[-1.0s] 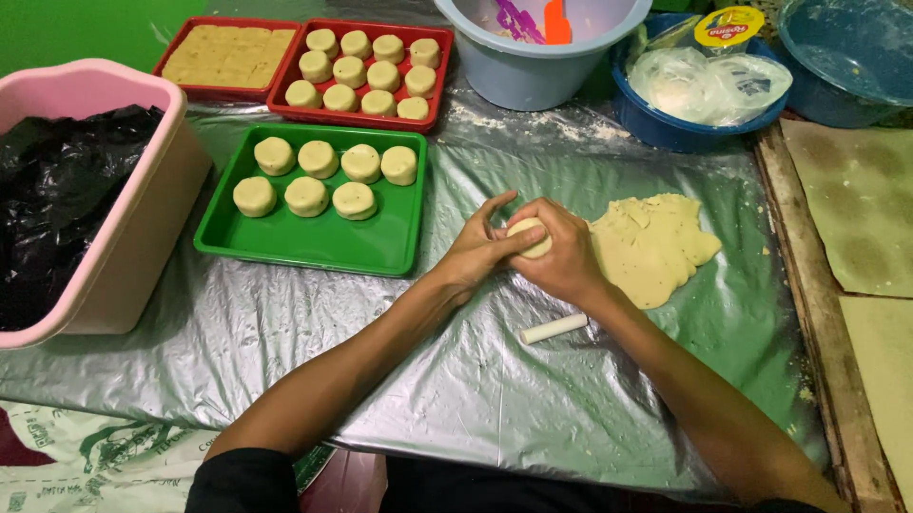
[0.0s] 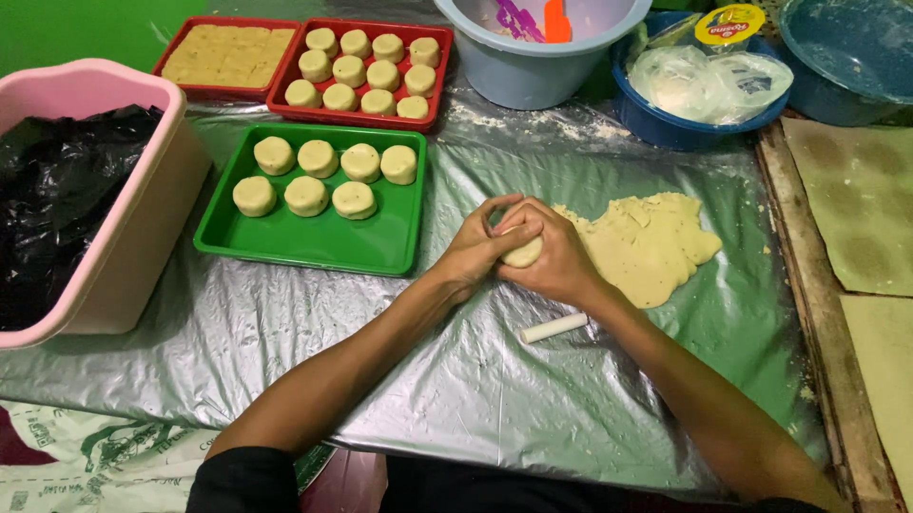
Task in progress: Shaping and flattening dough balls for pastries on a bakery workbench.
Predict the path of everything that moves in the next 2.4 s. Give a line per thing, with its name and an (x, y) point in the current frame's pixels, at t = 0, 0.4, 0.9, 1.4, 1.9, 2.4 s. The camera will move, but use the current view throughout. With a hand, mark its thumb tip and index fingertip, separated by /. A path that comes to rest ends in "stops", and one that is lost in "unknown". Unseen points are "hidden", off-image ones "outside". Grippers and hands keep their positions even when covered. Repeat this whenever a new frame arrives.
left hand: (535, 230)/(519, 197) (538, 244)/(512, 191) (533, 233)/(511, 189) (539, 246)/(513, 186) (547, 252)/(511, 185) (542, 256)/(507, 182)

